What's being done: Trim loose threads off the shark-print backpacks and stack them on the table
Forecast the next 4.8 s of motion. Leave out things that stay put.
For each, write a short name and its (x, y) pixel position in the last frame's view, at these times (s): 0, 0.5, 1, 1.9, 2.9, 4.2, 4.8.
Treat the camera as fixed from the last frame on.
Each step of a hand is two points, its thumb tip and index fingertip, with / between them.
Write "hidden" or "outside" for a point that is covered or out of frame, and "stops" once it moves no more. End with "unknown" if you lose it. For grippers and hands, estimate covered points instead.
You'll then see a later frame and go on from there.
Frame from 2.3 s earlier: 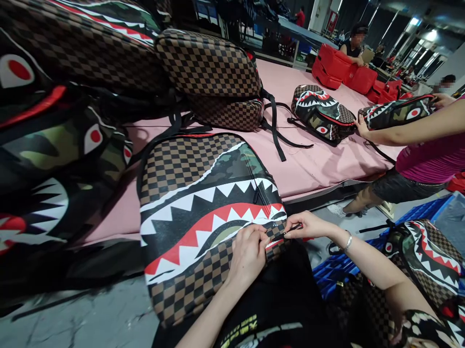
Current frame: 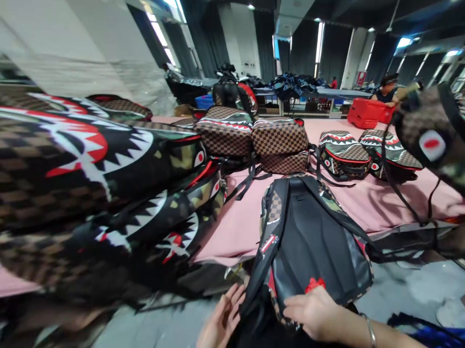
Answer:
checkered shark-print backpack: (316, 242) (310, 238) (309, 235) (308, 234) (311, 247) (310, 240) (311, 239)
red-handled thread snips: (315, 285) (316, 287) (299, 292) (295, 295) (309, 282) (261, 265) (285, 271)
left hand: (228, 289)/(241, 282) (267, 307)/(266, 285) (282, 314)/(275, 284) (287, 313)/(284, 287) (290, 315)/(287, 297) (262, 290)/(258, 277) (269, 287)/(266, 282)
right hand: (298, 318)/(288, 322) (310, 295)/(305, 283) (307, 294)/(300, 287) (302, 295)/(294, 290) (300, 287)/(297, 278) (252, 271)/(258, 260) (292, 273)/(287, 270)

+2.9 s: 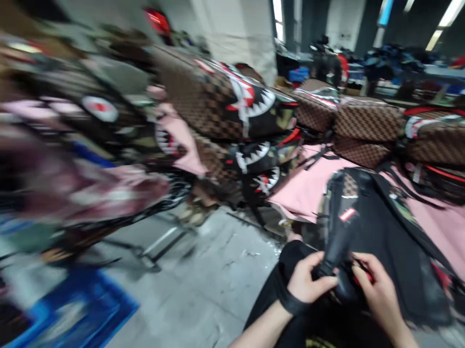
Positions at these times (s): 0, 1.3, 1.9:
checkered shark-print backpack: (378, 242) (372, 234) (375, 234)
red-handled thread snips: (362, 270) (323, 228) (340, 246)
left hand: (340, 282)/(338, 267) (315, 247)/(313, 235) (321, 249)/(320, 243)
right hand: (352, 268)/(349, 259) (316, 228)/(321, 223) (346, 251)/(342, 246)

